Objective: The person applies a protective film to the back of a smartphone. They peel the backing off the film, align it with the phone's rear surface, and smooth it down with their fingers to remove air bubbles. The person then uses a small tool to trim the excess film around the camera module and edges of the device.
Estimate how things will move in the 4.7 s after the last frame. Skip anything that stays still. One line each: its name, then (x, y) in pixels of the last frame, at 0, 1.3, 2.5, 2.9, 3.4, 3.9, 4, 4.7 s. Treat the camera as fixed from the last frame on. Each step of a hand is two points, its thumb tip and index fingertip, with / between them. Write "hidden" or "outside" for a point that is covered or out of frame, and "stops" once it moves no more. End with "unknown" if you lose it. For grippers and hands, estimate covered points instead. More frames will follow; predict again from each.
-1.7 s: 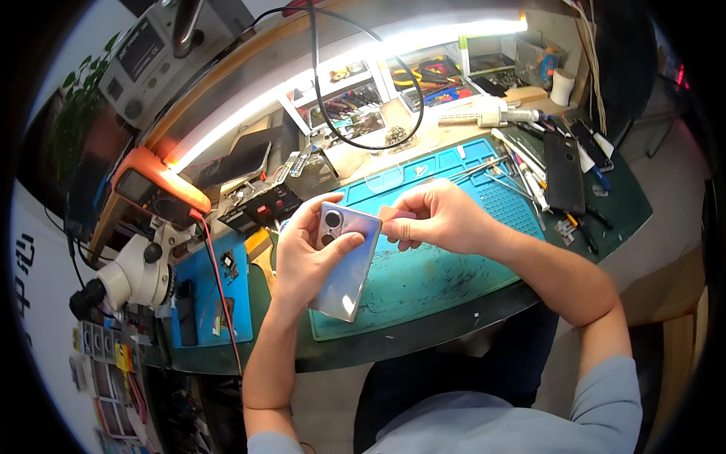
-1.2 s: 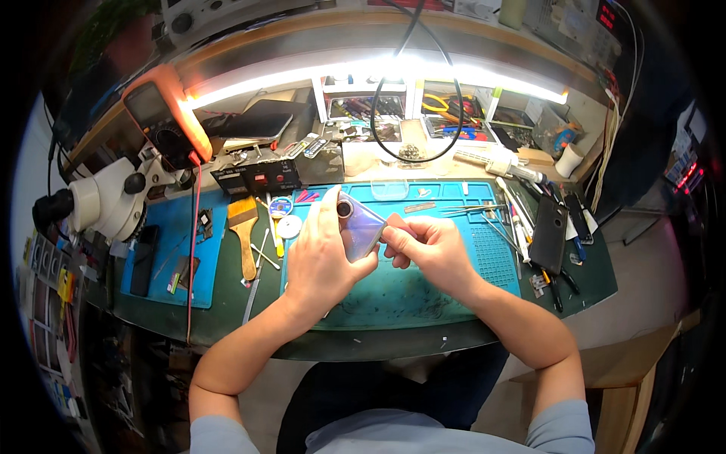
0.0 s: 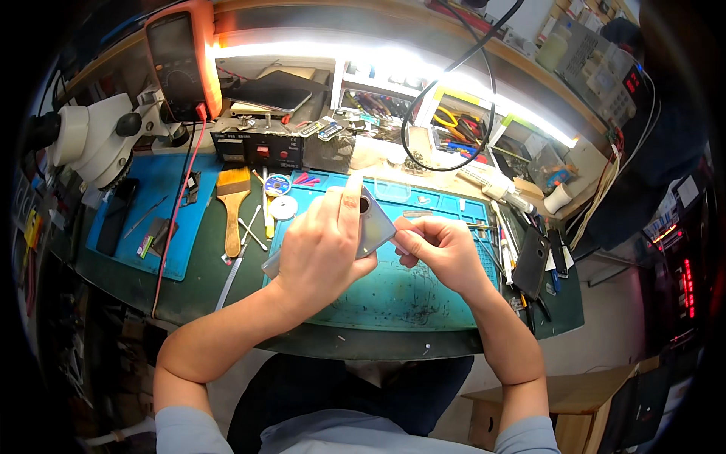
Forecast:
silver-blue smartphone: (346, 235) (347, 235) (345, 233) (345, 235) (348, 236) (342, 245) (340, 246) (344, 252)
pink plastic pry card: (403, 227) (403, 231) (402, 228) (399, 236) (405, 232) (403, 240) (401, 240) (408, 246)
left hand: (362, 250)/(359, 174) (364, 250)/(354, 177) (362, 249)/(352, 173) (368, 248)/(350, 172) (364, 252)/(362, 176) (357, 259)/(371, 190) (356, 259)/(372, 192) (365, 274)/(362, 204)
right hand: (399, 234)/(393, 237) (394, 235)/(389, 241) (396, 235)/(390, 238) (390, 240)/(385, 249) (399, 242)/(394, 243) (400, 241)/(396, 242) (399, 242)/(396, 244) (450, 182)/(469, 166)

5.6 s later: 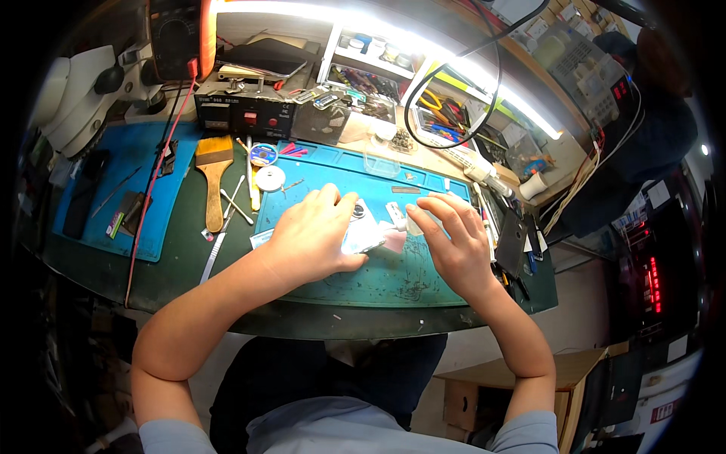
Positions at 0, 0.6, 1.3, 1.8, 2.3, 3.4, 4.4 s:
silver-blue smartphone: (329, 233) (330, 233) (345, 220) (326, 229) stops
pink plastic pry card: (392, 238) (395, 238) (409, 216) (395, 235) (389, 226) (386, 227) (384, 219)
small translucent squeeze bottle: (417, 224) (419, 225) (454, 149) (430, 153) stops
left hand: (356, 259)/(349, 204) (357, 258)/(348, 203) (372, 245)/(363, 182) (355, 253)/(366, 188) (355, 238)/(357, 171) (352, 247)/(366, 184) (353, 244)/(368, 178)
right hand: (428, 233)/(415, 208) (430, 236)/(415, 211) (428, 152)/(446, 142) (393, 237)/(390, 238) (386, 224)/(380, 227) (381, 227)/(376, 229) (382, 216)/(375, 218)

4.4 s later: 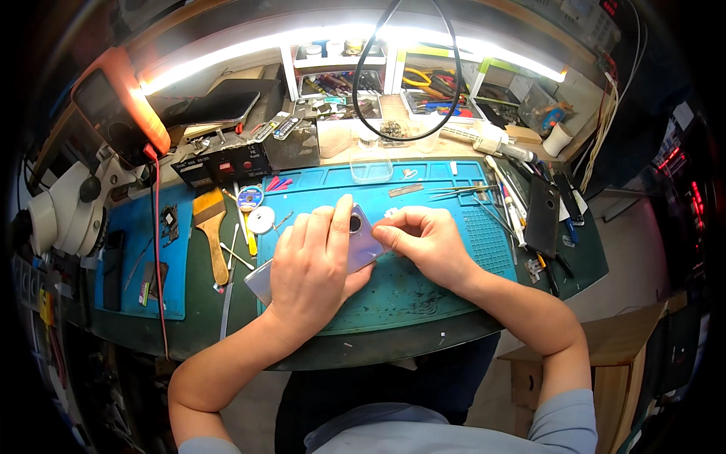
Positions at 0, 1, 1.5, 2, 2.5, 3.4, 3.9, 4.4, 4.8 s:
silver-blue smartphone: (319, 253) (321, 254) (322, 253) (333, 260) (324, 233) (349, 223) (346, 230) stops
pink plastic pry card: (383, 230) (386, 227) (384, 222) (377, 208) (399, 244) hidden hidden hidden hidden
left hand: (358, 264)/(348, 196) (357, 265)/(350, 201) (358, 265)/(350, 198) (371, 272)/(364, 210) (329, 202)/(305, 145) (300, 206)/(317, 163) (298, 230)/(314, 166) (309, 241)/(314, 164) (312, 246)/(320, 165)
right hand: (378, 230)/(375, 230) (380, 234)/(377, 233) (379, 229)/(375, 229) (380, 204)/(374, 203) (391, 226)/(393, 213) (361, 280)/(350, 214) (354, 293)/(349, 217) (352, 290)/(361, 207) (352, 289)/(367, 210)

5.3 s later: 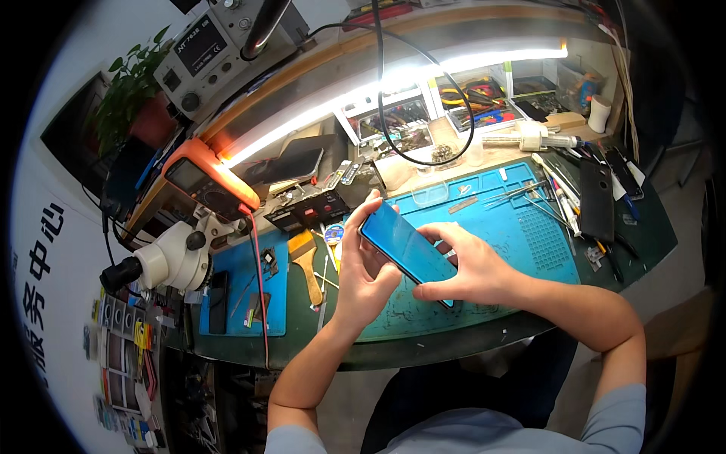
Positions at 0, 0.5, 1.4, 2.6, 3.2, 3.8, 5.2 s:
silver-blue smartphone: (410, 250) (404, 252) (392, 252) (393, 244) (336, 247) (348, 245) (431, 276)
pink plastic pry card: hidden (461, 254) (446, 284) (455, 262) (404, 271) (413, 243) (448, 248)
left hand: (389, 270)/(376, 198) (395, 255)/(369, 204) (373, 248)/(355, 216) (371, 238)/(370, 224) (307, 223)/(325, 198) (325, 251)/(324, 207) (436, 251)/(417, 239)
right hand: (420, 294)/(422, 238) (461, 232)/(458, 210) (450, 288)/(456, 285) (450, 268)/(456, 256) (389, 279)/(400, 294) (415, 237)/(411, 253) (451, 262)/(452, 256)

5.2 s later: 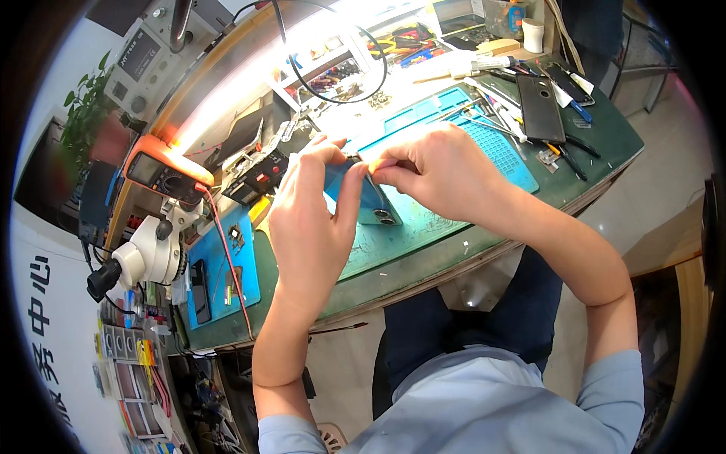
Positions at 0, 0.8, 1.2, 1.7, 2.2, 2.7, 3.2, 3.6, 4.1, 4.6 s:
silver-blue smartphone: (361, 191) (361, 189) (368, 186) (351, 182) (367, 211) (367, 211) (369, 210) (362, 204) (352, 203) (348, 192)
pink plastic pry card: (378, 167) (384, 173) (388, 172) (364, 134) (377, 166) (375, 166) (377, 165) (369, 157) (365, 158) (399, 157)
small translucent squeeze bottle: hidden hidden hidden (422, 86) (407, 148) (381, 157) (382, 158) (428, 116) (402, 132) (402, 132)
left hand: (359, 166)/(337, 158) (365, 158)/(340, 153) (371, 155)/(341, 147) (338, 128)/(318, 133) (357, 158)/(338, 158) (357, 159)/(337, 154) (357, 157)/(337, 155) (347, 149)/(329, 149) (337, 146)/(316, 148) (354, 149)/(325, 144)
right hand: (381, 176)/(384, 174) (388, 184)/(392, 181) (389, 189)/(388, 179) (403, 95)/(412, 65) (425, 156)/(395, 131) (404, 158)/(371, 146) (409, 157)/(374, 148) (427, 129)/(422, 101) (417, 129)/(411, 99) (387, 171)/(392, 165)

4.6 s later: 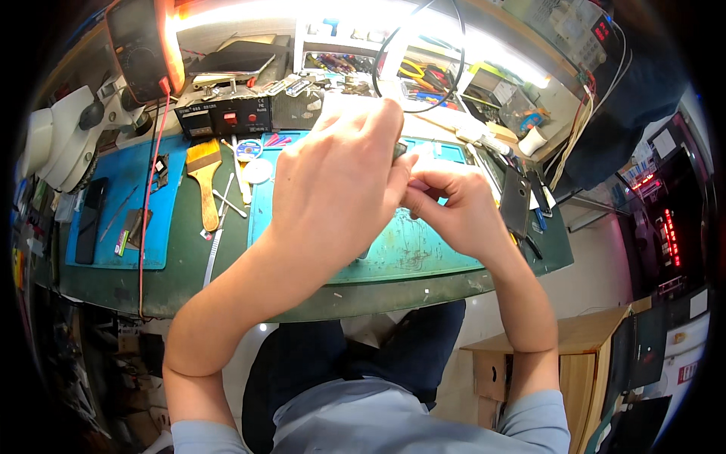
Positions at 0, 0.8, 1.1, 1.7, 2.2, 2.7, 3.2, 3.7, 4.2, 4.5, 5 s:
silver-blue smartphone: (369, 199) (392, 194) (389, 203) (385, 210) (386, 210) (382, 209) (331, 186) stops
pink plastic pry card: (415, 187) (403, 215) (400, 219) (386, 234) (384, 241) (368, 246) (375, 215) (375, 223) (376, 227) stops
left hand: (400, 159)/(382, 136) (412, 172)/(397, 148) (411, 171)/(393, 149) (409, 171)/(389, 148) (412, 170)/(389, 147) (409, 170)/(385, 146) (358, 116)/(316, 104) (354, 114)/(314, 106) (355, 116)/(306, 106) (348, 112)/(306, 104) (355, 115)/(309, 102)
right hand: (399, 194)/(399, 189) (388, 221)/(382, 217) (382, 228)/(377, 221) (375, 244)/(375, 234) (374, 246)/(381, 246) (370, 256)/(372, 251) (373, 223)/(370, 219) (372, 229)/(369, 225) (371, 232)/(373, 227) (368, 231)/(366, 225) (363, 229)/(363, 226)

